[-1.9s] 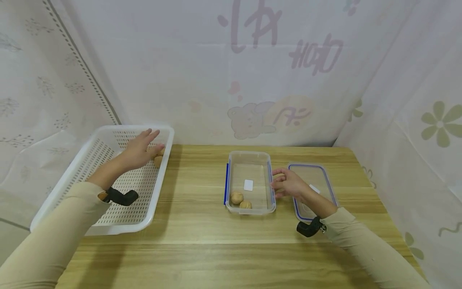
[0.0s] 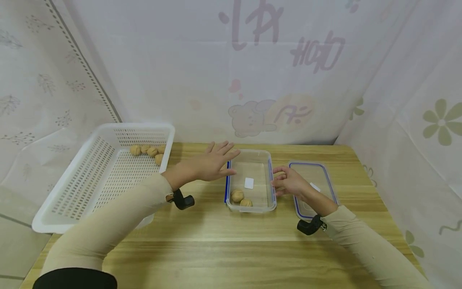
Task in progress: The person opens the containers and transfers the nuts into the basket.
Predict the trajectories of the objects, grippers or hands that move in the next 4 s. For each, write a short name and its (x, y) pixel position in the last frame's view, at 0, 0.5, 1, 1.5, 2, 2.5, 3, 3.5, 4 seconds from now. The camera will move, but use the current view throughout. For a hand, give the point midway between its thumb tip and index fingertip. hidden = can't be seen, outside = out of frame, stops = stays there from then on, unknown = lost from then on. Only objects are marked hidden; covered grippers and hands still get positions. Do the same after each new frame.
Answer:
tan walnut: (246, 204) (246, 204) (246, 204) (246, 204) (247, 203) (248, 203) (248, 203) (252, 193) (252, 182)
left hand: (233, 162) (250, 174) (254, 190) (247, 200) (247, 207) (244, 207) (243, 206) (249, 195) (250, 184)

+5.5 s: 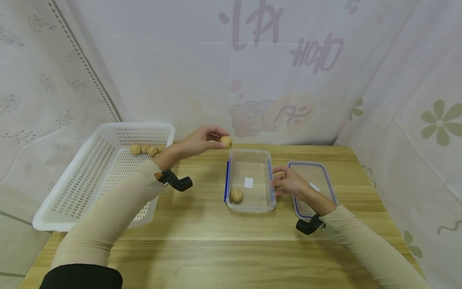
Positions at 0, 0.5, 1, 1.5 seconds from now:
tan walnut: (226, 141) (200, 136) (176, 136) hidden
left hand: (221, 142) (194, 135) (169, 136) unknown

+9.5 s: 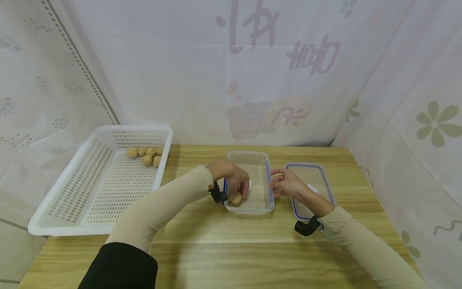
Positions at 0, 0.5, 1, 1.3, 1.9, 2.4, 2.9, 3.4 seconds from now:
tan walnut: (235, 198) (242, 192) (246, 183) (246, 180) (237, 166) (212, 152) (183, 143) hidden
left hand: (232, 200) (239, 193) (244, 185) (244, 180) (234, 167) (208, 151) (178, 142) unknown

